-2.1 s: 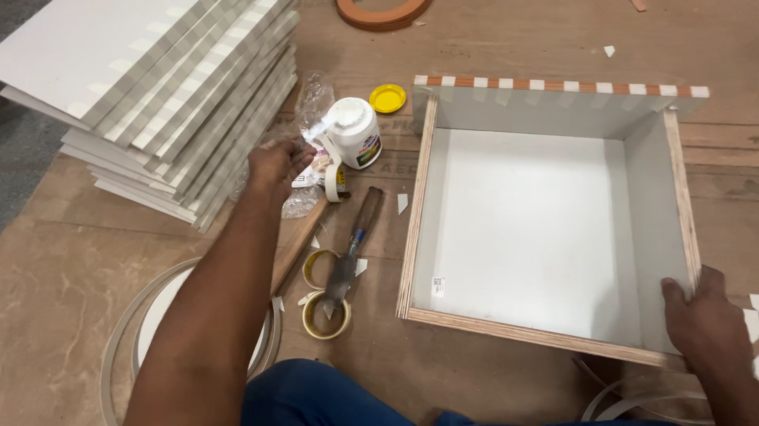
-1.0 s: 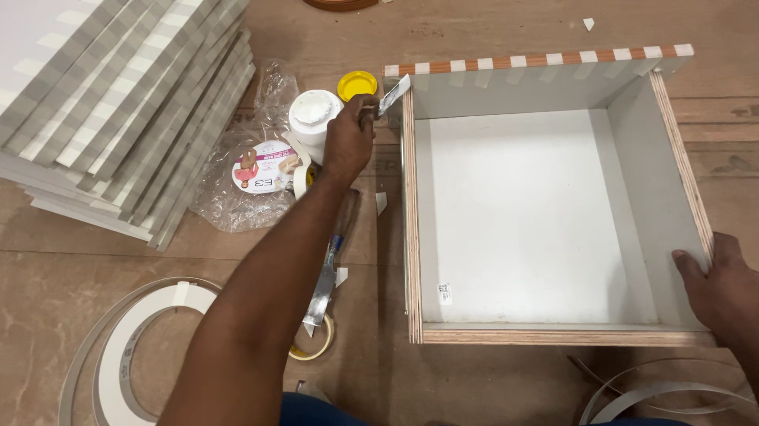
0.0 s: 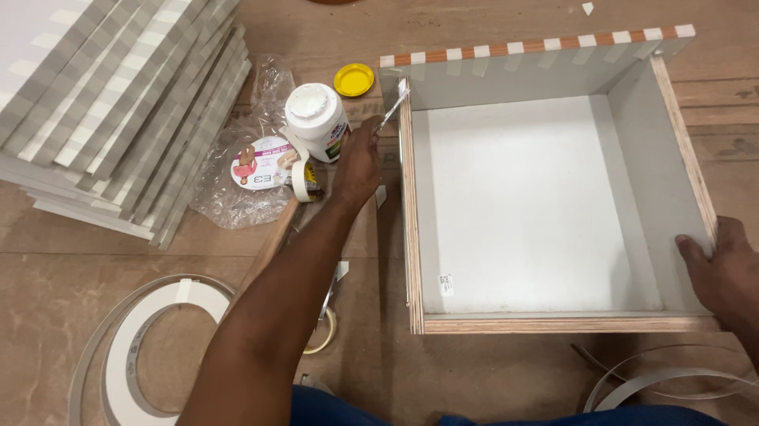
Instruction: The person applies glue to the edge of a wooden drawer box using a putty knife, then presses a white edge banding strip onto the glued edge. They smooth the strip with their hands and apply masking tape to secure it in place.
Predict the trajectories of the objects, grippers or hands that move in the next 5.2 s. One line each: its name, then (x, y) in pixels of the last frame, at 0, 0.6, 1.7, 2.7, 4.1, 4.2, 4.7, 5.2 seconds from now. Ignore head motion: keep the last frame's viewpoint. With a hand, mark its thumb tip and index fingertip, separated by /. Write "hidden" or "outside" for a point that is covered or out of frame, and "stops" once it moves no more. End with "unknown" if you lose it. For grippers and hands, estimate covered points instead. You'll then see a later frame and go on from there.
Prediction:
glue-covered putty knife: (394, 106) (389, 147) (389, 101) (384, 94) (384, 101) (396, 111) (388, 146) (404, 126)
left hand: (375, 139)/(381, 118) (362, 176)/(376, 149) (361, 127)/(373, 107) (352, 109)/(369, 94) (360, 118)/(369, 103) (368, 125)/(379, 112) (359, 169)/(371, 148) (380, 140)/(390, 128)
right hand: (683, 240)/(714, 233) (682, 236)/(709, 233) (684, 242)/(692, 247) (683, 238)/(701, 233) (679, 240)/(710, 236) (680, 239)/(709, 234) (686, 242)/(710, 239) (680, 238)/(707, 232)

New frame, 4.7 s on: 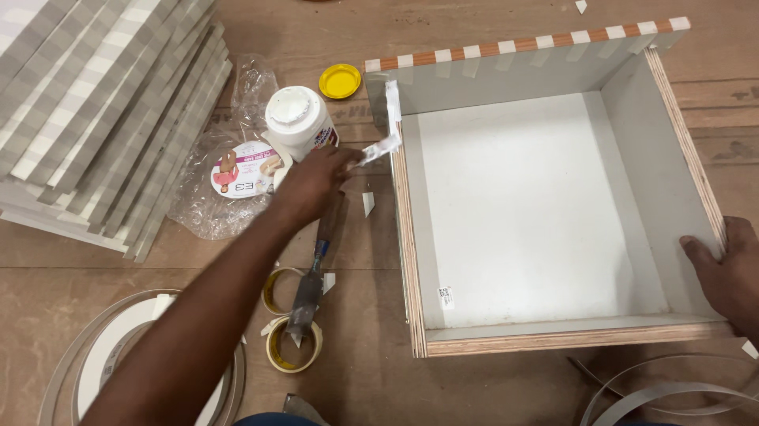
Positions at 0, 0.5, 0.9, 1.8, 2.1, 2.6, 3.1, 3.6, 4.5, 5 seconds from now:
glue-covered putty knife: (377, 150) (394, 128) (386, 159) (396, 149) (378, 188) (391, 186) (371, 205) (396, 193) (387, 171) (403, 210)
left hand: (347, 175)/(359, 153) (368, 144)/(379, 131) (360, 184)/(368, 168) (371, 182)/(377, 158) (344, 202)/(357, 188) (355, 203)/(370, 185) (333, 221)/(351, 205) (363, 209)/(375, 190) (356, 183)/(369, 170) (377, 232)/(385, 213)
right hand: (689, 244)/(712, 239) (682, 240)/(710, 232) (684, 235)/(703, 233) (685, 235)/(704, 237) (684, 236)/(702, 238) (676, 236)/(712, 229) (679, 240)/(713, 230) (680, 237)/(711, 228) (685, 239)/(708, 234) (679, 231)/(700, 232)

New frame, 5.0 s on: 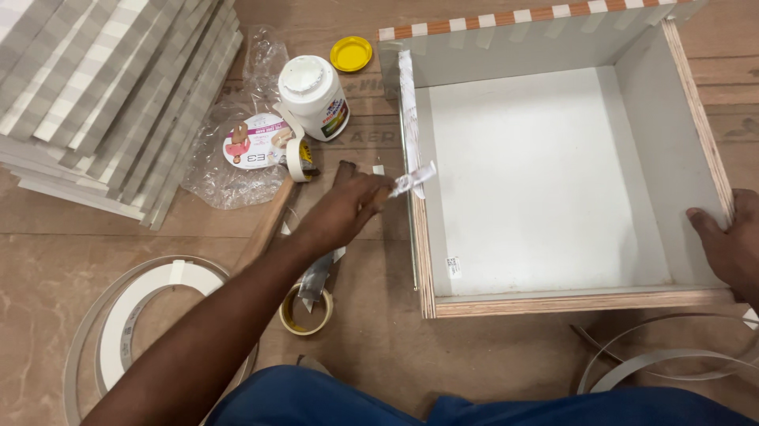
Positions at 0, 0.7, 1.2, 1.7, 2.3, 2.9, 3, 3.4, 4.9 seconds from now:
glue-covered putty knife: (412, 180) (403, 213) (397, 153) (407, 225) (400, 247) (414, 263) (421, 243) (402, 292) (409, 312)
left hand: (385, 200)/(393, 183) (373, 227)/(383, 221) (366, 170)/(372, 157) (366, 235)/(384, 220) (356, 260)/(376, 241) (379, 279)/(394, 258) (384, 271)/(396, 251) (351, 303)/(377, 289) (367, 329)/(387, 310)
right hand: (689, 208)/(710, 209) (692, 211)/(708, 215) (689, 211)/(708, 213) (689, 213)/(703, 220) (685, 212)/(692, 220) (690, 213)/(687, 223) (688, 211)/(678, 224) (686, 209)/(671, 222) (687, 208)/(696, 211)

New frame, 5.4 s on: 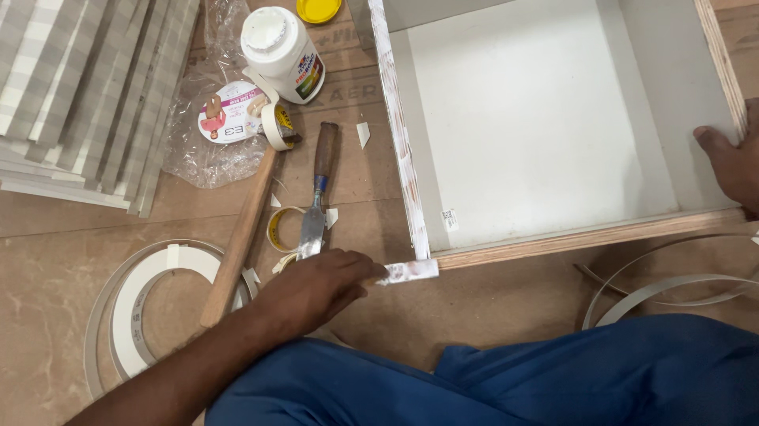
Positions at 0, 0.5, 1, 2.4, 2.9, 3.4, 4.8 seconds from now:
glue-covered putty knife: (408, 272) (422, 282) (401, 214) (401, 142) (375, 71) (374, 122) (363, 30)
left hand: (361, 299)/(380, 278) (374, 300)/(393, 278) (361, 247)/(372, 227) (397, 117)/(394, 121) (351, 96)/(358, 78) (347, 143)/(357, 135) (342, 56)/(345, 42)
right hand: (697, 126)/(713, 125) (693, 132)/(708, 124) (697, 132)/(719, 125) (698, 129)/(733, 117) (693, 125)/(721, 123) (696, 129)/(687, 142) (696, 132)/(703, 135)

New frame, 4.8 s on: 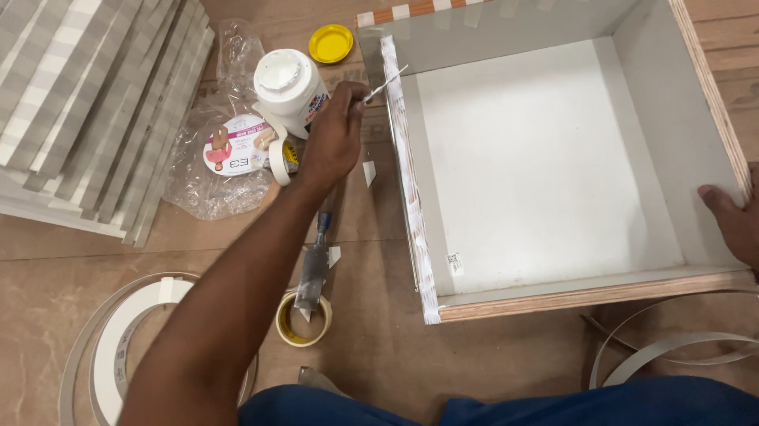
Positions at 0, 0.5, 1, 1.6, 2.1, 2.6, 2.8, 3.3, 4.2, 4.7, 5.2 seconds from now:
glue-covered putty knife: (384, 84) (364, 80) (382, 119) (379, 96) (400, 164) (389, 160) (395, 225) (401, 211) (414, 248) (360, 61) (338, 134)
left hand: (362, 106)/(366, 94) (342, 95)/(349, 85) (362, 136)/(368, 121) (351, 110)/(358, 99) (370, 181)/(381, 168) (355, 181)/(367, 170) (361, 239)/(373, 228) (367, 223)/(377, 209) (374, 249)/(391, 236) (332, 79)/(341, 73) (307, 148)/(315, 138)
right hand: (703, 191)/(710, 193) (702, 190)/(694, 207) (703, 192)/(695, 206) (702, 193)/(692, 208) (704, 188)/(704, 201) (701, 187)/(700, 194) (705, 186)/(707, 192) (707, 182)/(722, 194) (708, 188)/(716, 194) stops

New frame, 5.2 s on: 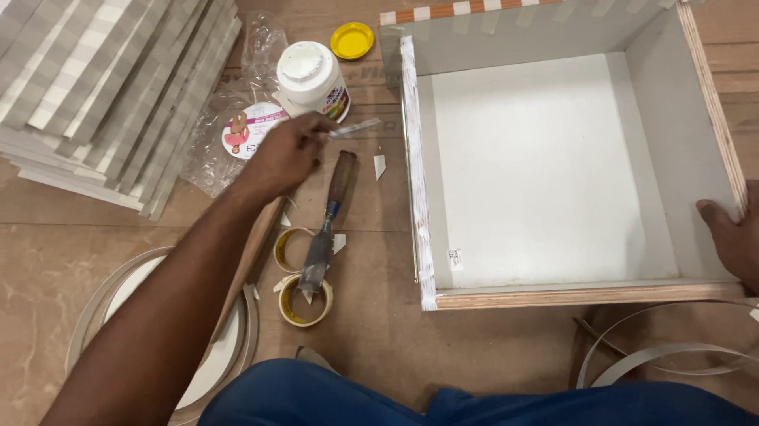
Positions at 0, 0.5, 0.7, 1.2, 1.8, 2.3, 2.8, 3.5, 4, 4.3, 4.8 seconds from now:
wooden drawer box: (565, 151) (554, 154) (567, 150) (549, 168) stops
glue-covered putty knife: (352, 128) (271, 70) (292, 64) (277, 76) stops
white edge banding strip: hidden hidden hidden hidden (720, 281) outside outside (553, 312) (490, 232) (436, 214) (423, 190)
left hand: (323, 137)/(331, 129) (267, 86)/(250, 69) (281, 78)/(247, 67) (367, 227)/(369, 201) (453, 367)/(473, 336) outside outside outside (434, 374)/(428, 348) (422, 340)/(413, 308) (427, 314)/(418, 284)
right hand: (697, 201)/(705, 209) (657, 204)/(683, 194) (641, 193)/(678, 174) outside outside/(755, 273) outside (693, 320)/(666, 287) (591, 218)/(592, 163) (511, 129)/(568, 43) (424, 78)/(452, 25) (399, 79)/(414, 39)

